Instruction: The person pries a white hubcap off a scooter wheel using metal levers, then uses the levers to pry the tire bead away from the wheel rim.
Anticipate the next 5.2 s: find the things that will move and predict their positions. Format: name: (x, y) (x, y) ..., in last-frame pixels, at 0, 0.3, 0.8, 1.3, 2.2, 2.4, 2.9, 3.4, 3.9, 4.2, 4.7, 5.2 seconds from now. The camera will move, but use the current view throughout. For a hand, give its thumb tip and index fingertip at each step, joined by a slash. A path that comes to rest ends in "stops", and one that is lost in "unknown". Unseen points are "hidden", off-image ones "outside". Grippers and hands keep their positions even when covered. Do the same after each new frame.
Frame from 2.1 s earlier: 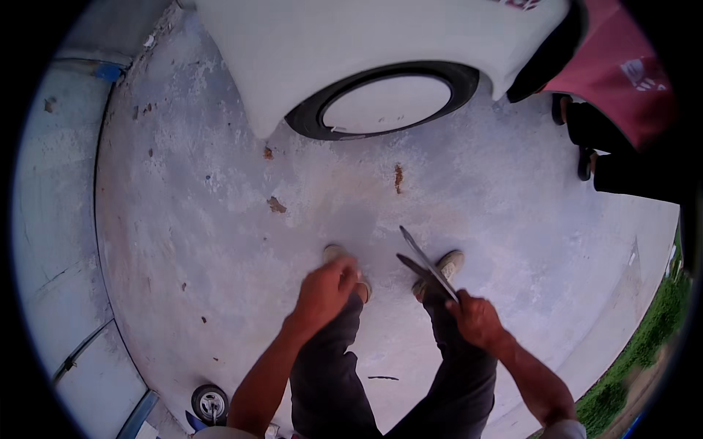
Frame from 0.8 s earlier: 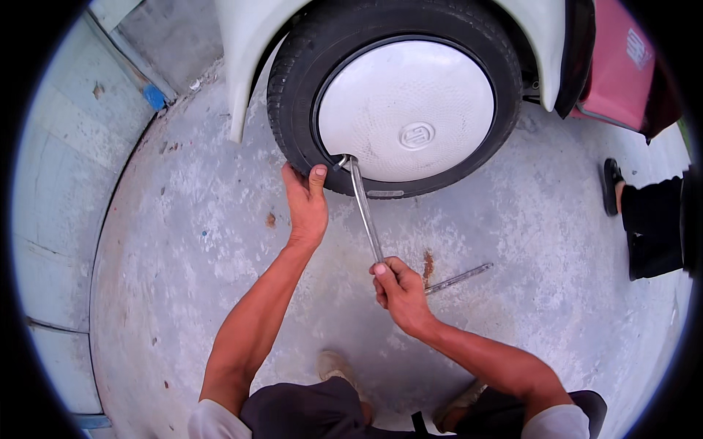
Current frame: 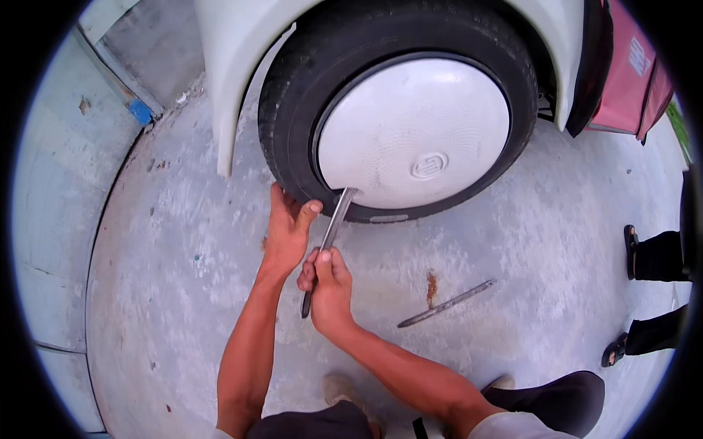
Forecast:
metal tire lever: (325, 250) (301, 249) (309, 251) (319, 250) (312, 273) (330, 277) (450, 258) (454, 257) (471, 257) (494, 252) (450, 263) (488, 233)
left hand: (320, 202)/(297, 178) (315, 201)/(294, 172) (310, 207)/(292, 171) (318, 209)/(302, 174) (310, 185)/(294, 153) (310, 180)/(296, 149) (282, 179)/(268, 146) (281, 180)/(271, 150) (300, 184)/(245, 161) (322, 193)/(254, 163) (329, 198)/(255, 162) (383, 235)/(352, 212)
right hand: (321, 253)/(310, 263) (304, 245)/(289, 253) (311, 245)/(299, 256) (319, 248)/(305, 257) (310, 280)/(298, 290) (325, 294)/(315, 301) (452, 267)/(443, 271) (459, 263)/(447, 267) (470, 270)/(473, 252) (492, 269)/(498, 247) (447, 273)/(447, 248) (489, 238)/(484, 223)

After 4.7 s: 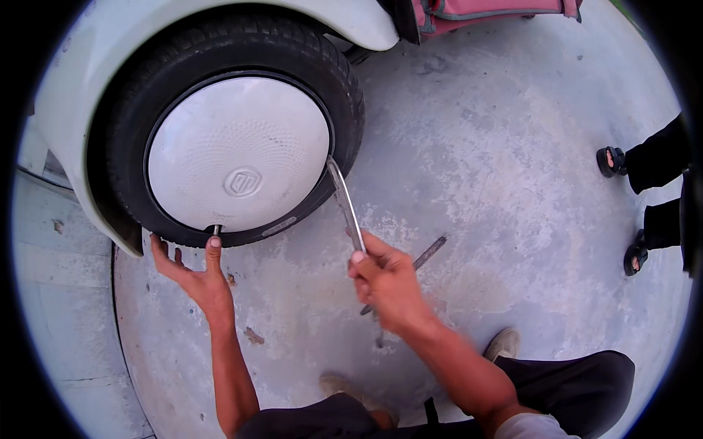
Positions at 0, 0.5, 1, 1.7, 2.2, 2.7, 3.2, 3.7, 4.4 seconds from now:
metal tire lever: (358, 244) (408, 191) (375, 223) (349, 248) (378, 206) (202, 47) (188, 46) (165, 55) outside
scooter wheel with white hubcap: (238, 150) (238, 150) (238, 150) (259, 143) (219, 175) (231, 167) (251, 164) stops
left hand: (212, 235)/(154, 234) (273, 245)/(257, 230) (223, 252)/(209, 250) (282, 221)/(272, 201) (237, 223)/(188, 209) (208, 212)/(181, 198) (203, 211)/(178, 199) (207, 229)/(198, 217) (211, 218)/(206, 204)
right hand: (353, 256)/(352, 229) (409, 196)/(401, 182) (374, 232)/(366, 231) (356, 265)/(353, 252) (408, 236)/(368, 204) outside/(132, 0) (192, 25)/(156, 14) outside/(151, 1) outside

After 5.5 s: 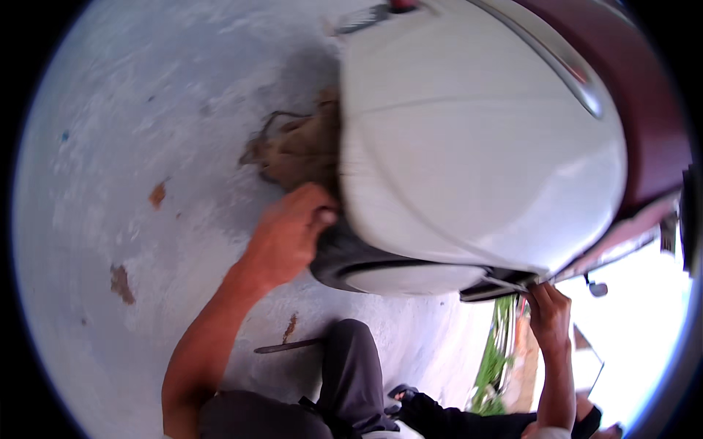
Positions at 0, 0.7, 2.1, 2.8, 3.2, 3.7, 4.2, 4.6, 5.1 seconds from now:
metal tire lever: (516, 288) (502, 288) hidden (513, 305) (527, 309) (539, 306) (536, 329) (527, 328) (533, 320)
metal tire lever: (291, 346) (291, 346) (291, 346) (259, 341) (257, 342) (420, 343) (471, 326) (488, 313) (488, 306)
left hand: (327, 210)/(328, 206) (433, 329)/(457, 282) (474, 305)/(505, 282) (511, 313)/(516, 286) (522, 317)/(520, 300) (532, 299)/(532, 292) (532, 314)/(543, 310) (518, 343)/(528, 339) (538, 355)/(532, 344)
right hand: (527, 293)/(532, 292) (508, 306)/(513, 312) (511, 309)/(520, 307) (263, 338)/(261, 329) (261, 343)/(261, 335) (416, 349)/(416, 342) (464, 332)/(467, 325) (481, 318)/(486, 311) (482, 314)/(490, 302)

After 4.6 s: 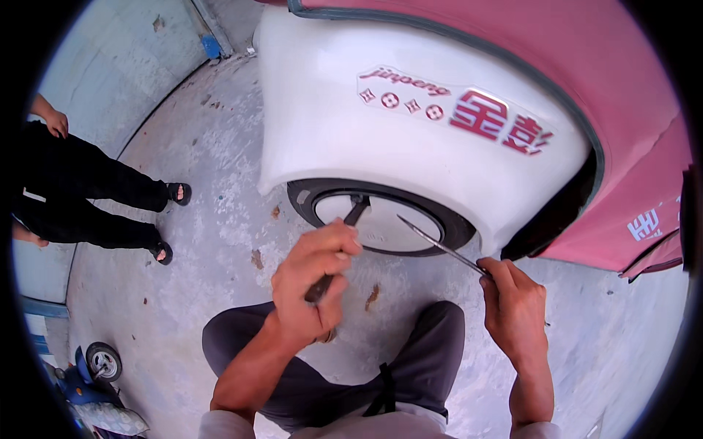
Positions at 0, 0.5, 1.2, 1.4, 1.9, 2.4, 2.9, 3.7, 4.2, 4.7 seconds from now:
metal tire lever: (338, 247) (361, 240) (296, 246) (319, 237) (352, 259) (362, 248) (344, 240) (334, 214) (334, 213) (333, 224)
metal tire lever: (475, 267) (467, 250) (455, 280) (528, 257) (451, 209) (414, 177) (256, 253) (377, 229) (377, 235) (385, 225)
left hand: (345, 271)/(342, 264) (400, 320)/(376, 286) (314, 228)/(314, 227) (337, 221)/(334, 218) (362, 255)/(364, 228) (352, 250)/(356, 236) (330, 249)/(333, 225) (334, 225)/(319, 199) (339, 218)/(327, 200) (337, 223)/(329, 203)
right hand: (489, 280)/(486, 267) (486, 272)/(485, 252) (479, 288)/(478, 272) (520, 292)/(498, 273) (553, 196)/(490, 209) (537, 144)/(490, 111) (336, 258)/(334, 248) (411, 217)/(392, 211) (402, 234)/(403, 230) (400, 254)/(401, 267)

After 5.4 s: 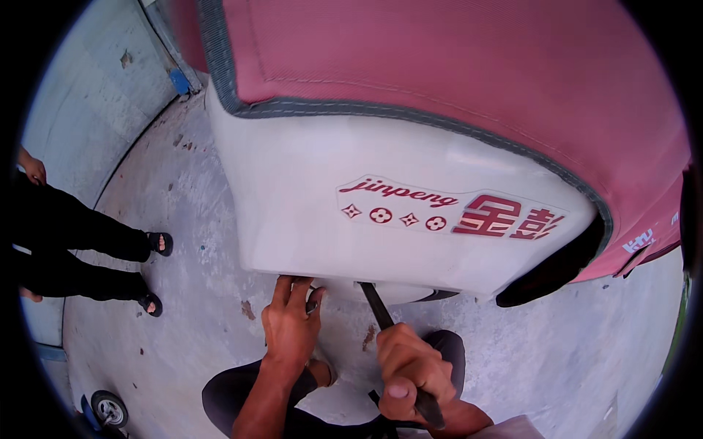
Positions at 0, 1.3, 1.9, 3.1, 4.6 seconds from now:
metal tire lever: (311, 305) (327, 325) (314, 313) (311, 311) (384, 372)
metal tire lever: (393, 335) (401, 341) (400, 343) (399, 345) (411, 361)
left hand: (318, 292)/(311, 277) (326, 296)/(332, 281) (311, 293)/(322, 279) (313, 289)/(324, 279) (410, 407)/(420, 379)
right hand: (381, 379)/(393, 383) (383, 397)/(390, 392) (374, 385)/(391, 392) (374, 395)/(390, 398) (385, 382)/(386, 366)

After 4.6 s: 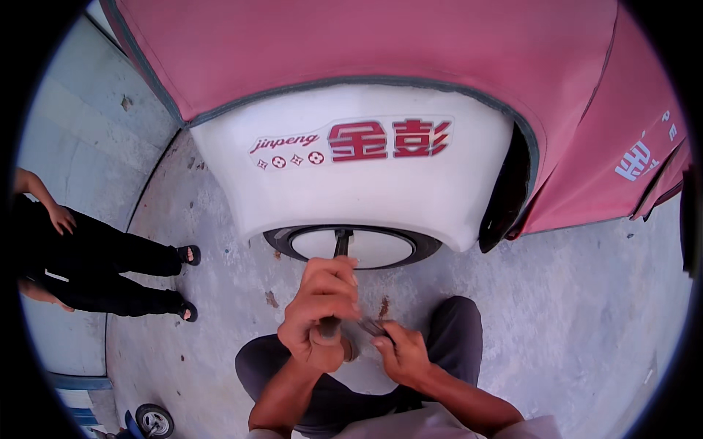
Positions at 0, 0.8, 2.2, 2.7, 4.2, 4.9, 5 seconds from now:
metal tire lever: (375, 328) (443, 321) (433, 234) hidden (430, 315) (421, 315) (433, 320)
metal tire lever: (336, 280) (343, 287) (346, 280) (359, 306) (322, 263) (318, 269) (330, 273)
left hand: (332, 321)/(356, 305) (376, 334)/(362, 334) (405, 314)/(386, 314) (386, 297)/(374, 297) (328, 272)/(326, 272) (314, 290)/(325, 276) (306, 296)/(320, 281)
right hand: (375, 338)/(377, 323) (443, 334)/(442, 321) (491, 256)/(471, 231) (390, 254)/(386, 264) (439, 326)/(440, 320) (426, 288)/(414, 289) (437, 288)/(425, 282)

